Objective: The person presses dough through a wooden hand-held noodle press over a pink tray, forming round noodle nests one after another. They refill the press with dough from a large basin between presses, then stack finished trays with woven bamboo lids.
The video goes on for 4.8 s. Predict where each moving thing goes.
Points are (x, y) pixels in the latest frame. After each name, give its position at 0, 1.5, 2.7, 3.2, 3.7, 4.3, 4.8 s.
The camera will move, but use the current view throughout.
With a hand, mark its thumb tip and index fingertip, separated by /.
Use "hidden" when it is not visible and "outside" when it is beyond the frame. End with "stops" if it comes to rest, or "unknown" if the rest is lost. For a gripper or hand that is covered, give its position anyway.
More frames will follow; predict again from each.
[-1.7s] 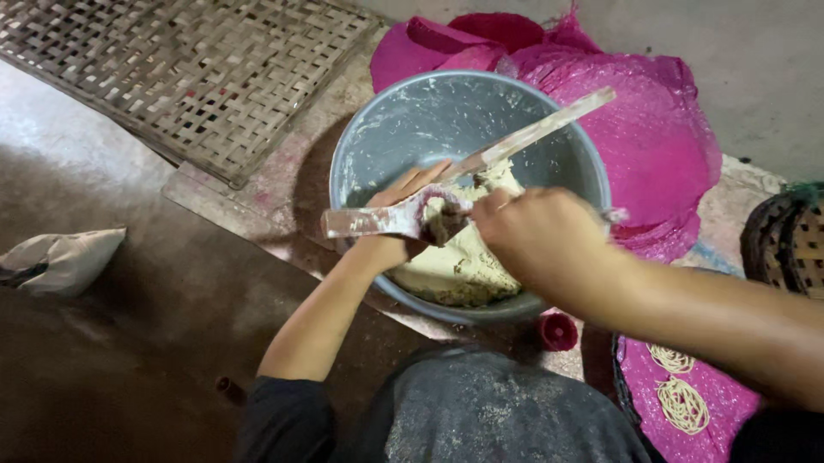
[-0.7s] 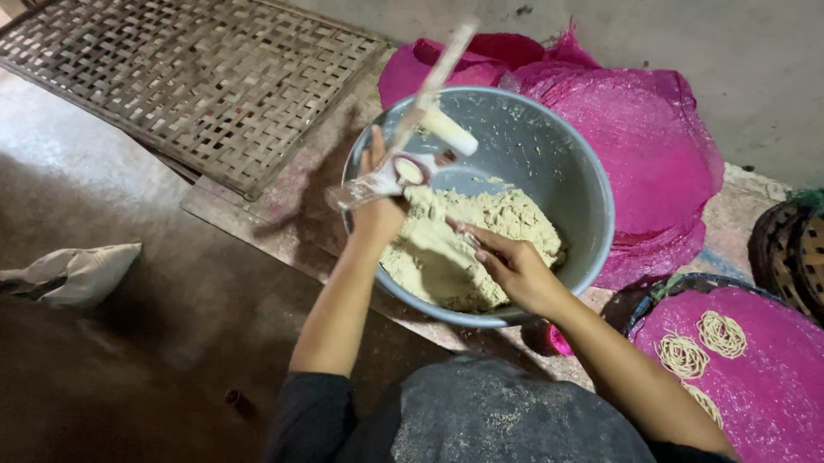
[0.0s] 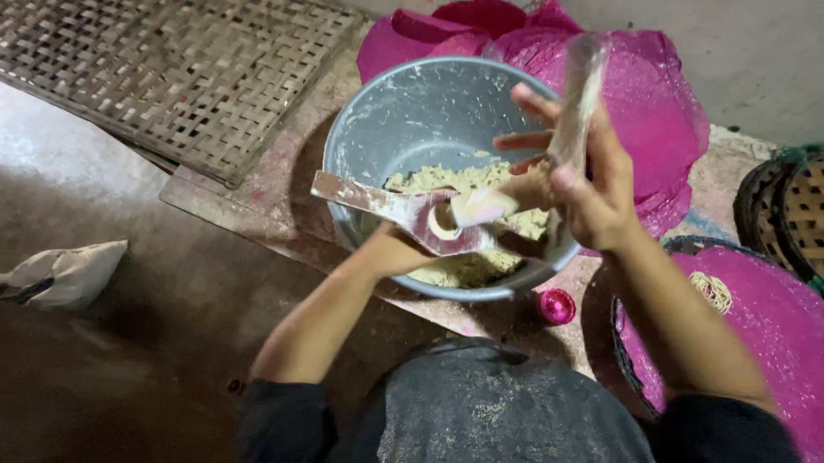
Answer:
wooden noodle press: (483, 206) outside (757, 370) (751, 364) (750, 357) (754, 346) (797, 376)
round tray with pink liner: (734, 334) (687, 335) (701, 333) stops
left hand: (463, 256)/(461, 214) (551, 350)/(537, 303) (655, 274)/(685, 255) (646, 254)/(678, 254) (655, 244)/(693, 250) (623, 347)/(632, 313) (705, 269)/(739, 260)
right hand: (543, 172)/(557, 81) outside outside/(765, 427) (810, 413)/(774, 443) (812, 407)/(780, 440) outside/(761, 397) outside/(784, 438)

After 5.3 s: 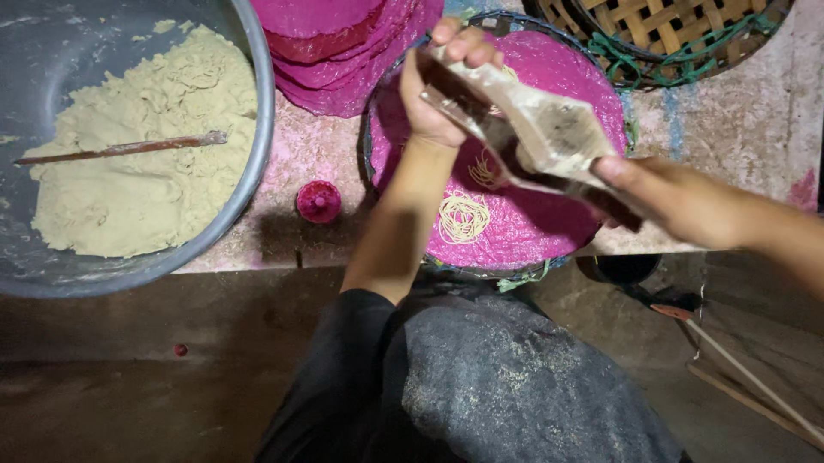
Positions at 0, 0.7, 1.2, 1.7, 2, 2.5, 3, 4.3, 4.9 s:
wooden noodle press: (547, 139) (547, 101) (568, 92) (590, 212) (575, 213) (584, 205) (588, 175) (622, 141) (637, 132)
left hand: (414, 41)/(439, 40) outside (469, 113)/(475, 91) (459, 81)/(499, 109) (458, 95)/(485, 122) (467, 88)/(492, 111) (517, 127)/(534, 150) (530, 17)/(555, 55) (569, 73)/(595, 100)
right hand: (600, 160)/(596, 198) (606, 130)/(601, 163) (619, 135)/(601, 150) (640, 238)/(621, 274) (623, 240)/(612, 275) (631, 229)/(625, 267) (642, 212)/(631, 240) (670, 175)/(659, 213) (687, 169)/(674, 199)

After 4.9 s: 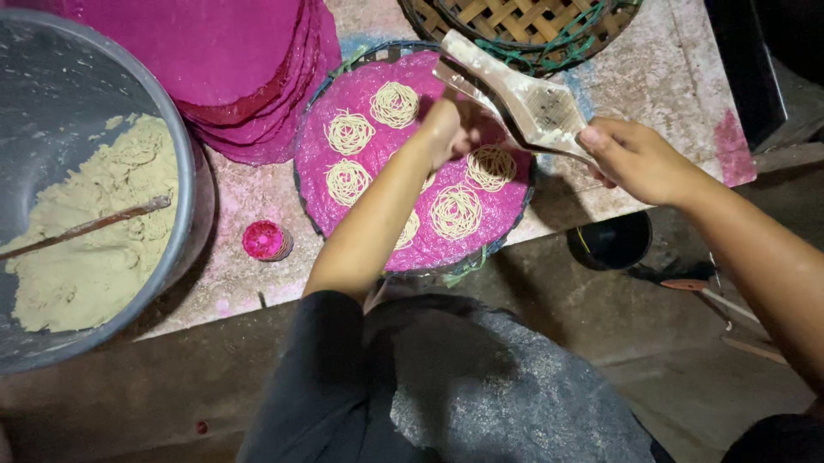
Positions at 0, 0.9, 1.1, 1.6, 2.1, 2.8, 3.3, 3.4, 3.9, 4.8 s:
wooden noodle press: (534, 113) (463, 76) (460, 92) (473, 80) (474, 58) (425, 122) (323, 345) (240, 317) (14, 244) outside
left hand: (467, 78)/(501, 96) (335, 9)/(375, 28) (344, 30)/(378, 48) (353, 28)/(384, 41) (410, 40)/(449, 65) (440, 138)/(436, 94) (287, 318)/(294, 287) (188, 302)/(193, 271) (68, 290)/(95, 263) outside
right hand: (585, 133)/(589, 164) (514, 93)/(527, 120) (508, 97)/(524, 127) (515, 82)/(527, 98) (521, 71)/(534, 94) (511, 173)/(510, 117) (398, 339)/(413, 288) (366, 312)/(374, 261) outside (137, 214)/(113, 208)

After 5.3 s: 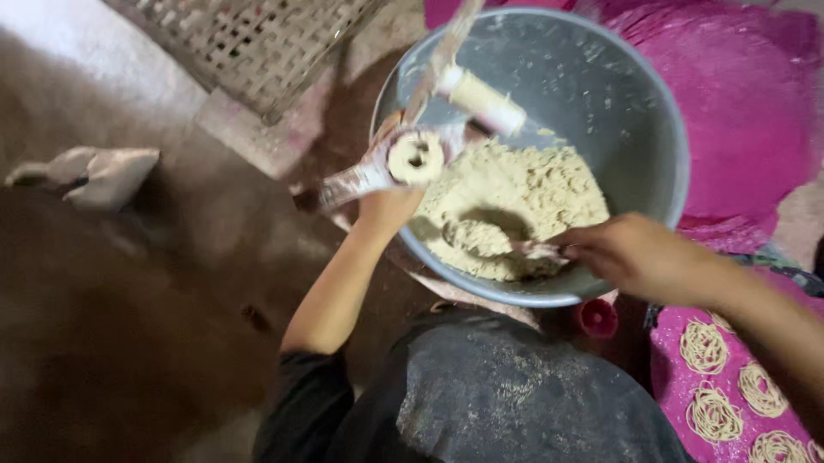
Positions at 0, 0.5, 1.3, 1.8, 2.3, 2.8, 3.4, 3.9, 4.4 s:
wooden noodle press: (422, 141) (483, 179) (453, 120) (485, 177) (473, 160) (445, 143) (431, 129) (381, 66) (654, 289)
wooden spatula: (521, 247) (535, 211) (514, 191) (526, 210) (534, 200) (550, 182) (536, 150) (481, 175) (481, 186)
left hand: (443, 158)/(433, 134) (487, 202)/(487, 169) (467, 147)/(457, 103) (493, 209)/(488, 147) (476, 196)/(473, 131) (457, 177)/(449, 123) (459, 163)/(439, 117) (413, 114)/(408, 101) (584, 312)/(600, 262)
right hand: (588, 263)/(563, 250) (587, 229)/(568, 209) (531, 217)/(523, 183) (572, 221)/(563, 206) (581, 221)/(581, 208) (614, 211)/(615, 190) (583, 197)/(577, 168) (517, 211)/(511, 178) (807, 330)/outside

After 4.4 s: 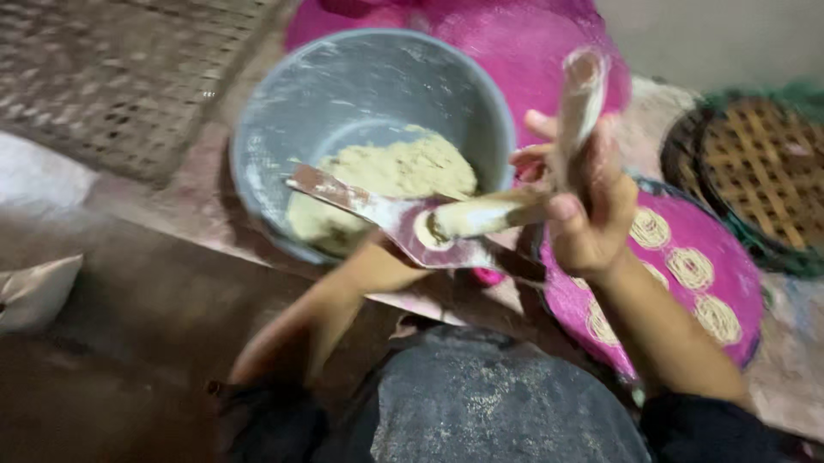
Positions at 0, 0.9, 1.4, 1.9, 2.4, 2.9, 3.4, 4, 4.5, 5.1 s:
wooden noodle press: (476, 219) (791, 378) outside (807, 352) (691, 312) (666, 295) (629, 277) (630, 257) (614, 250) (737, 303)
wooden spatula: (355, 187) (351, 203) stops
round tray with pink liner: (654, 277) (631, 281) (631, 280) (617, 281) (639, 284) stops
left hand: (454, 262)/(457, 217) (592, 199)/(592, 164) (535, 232)/(538, 211) (513, 295)/(507, 278) (531, 291)/(539, 278) (576, 213)/(605, 188) (544, 186)/(562, 189) (543, 174)/(568, 176) (543, 224)/(560, 241) (562, 309)/(577, 255)
right hand: (547, 204)/(573, 133) (723, 452)/(732, 399) (778, 461)/(802, 418) (749, 396)/(748, 353) (735, 382)/(666, 348) (718, 321)/(666, 356) (670, 306)/(659, 345) (673, 292)/(669, 316) (665, 284)/(646, 294) (777, 370)/(702, 320)

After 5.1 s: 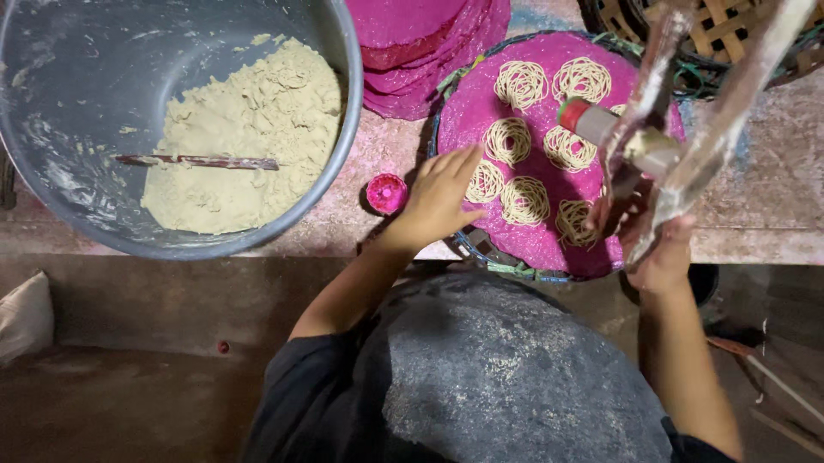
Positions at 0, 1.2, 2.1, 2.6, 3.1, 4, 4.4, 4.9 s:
wooden noodle press: (657, 154) (495, 140) (506, 115) (534, 94) (782, 188) (709, 154) (709, 154) (728, 185)
woven bamboo lid with green string: (727, 26) (727, 26) (727, 26) (727, 26) (727, 26) outside outside outside
left hand: (481, 207)/(481, 142) (364, 66)/(398, 80) (372, 43)/(412, 45) (454, 125)/(453, 94) (443, 252)/(440, 241) (446, 265)/(425, 230) (523, 220)/(526, 182) (728, 263)/(782, 259)
right hand: (693, 225)/(625, 180) (551, 162)/(559, 180) (560, 132)/(560, 148) (583, 126)/(576, 154) (735, 229)/(779, 234) outside outside outside

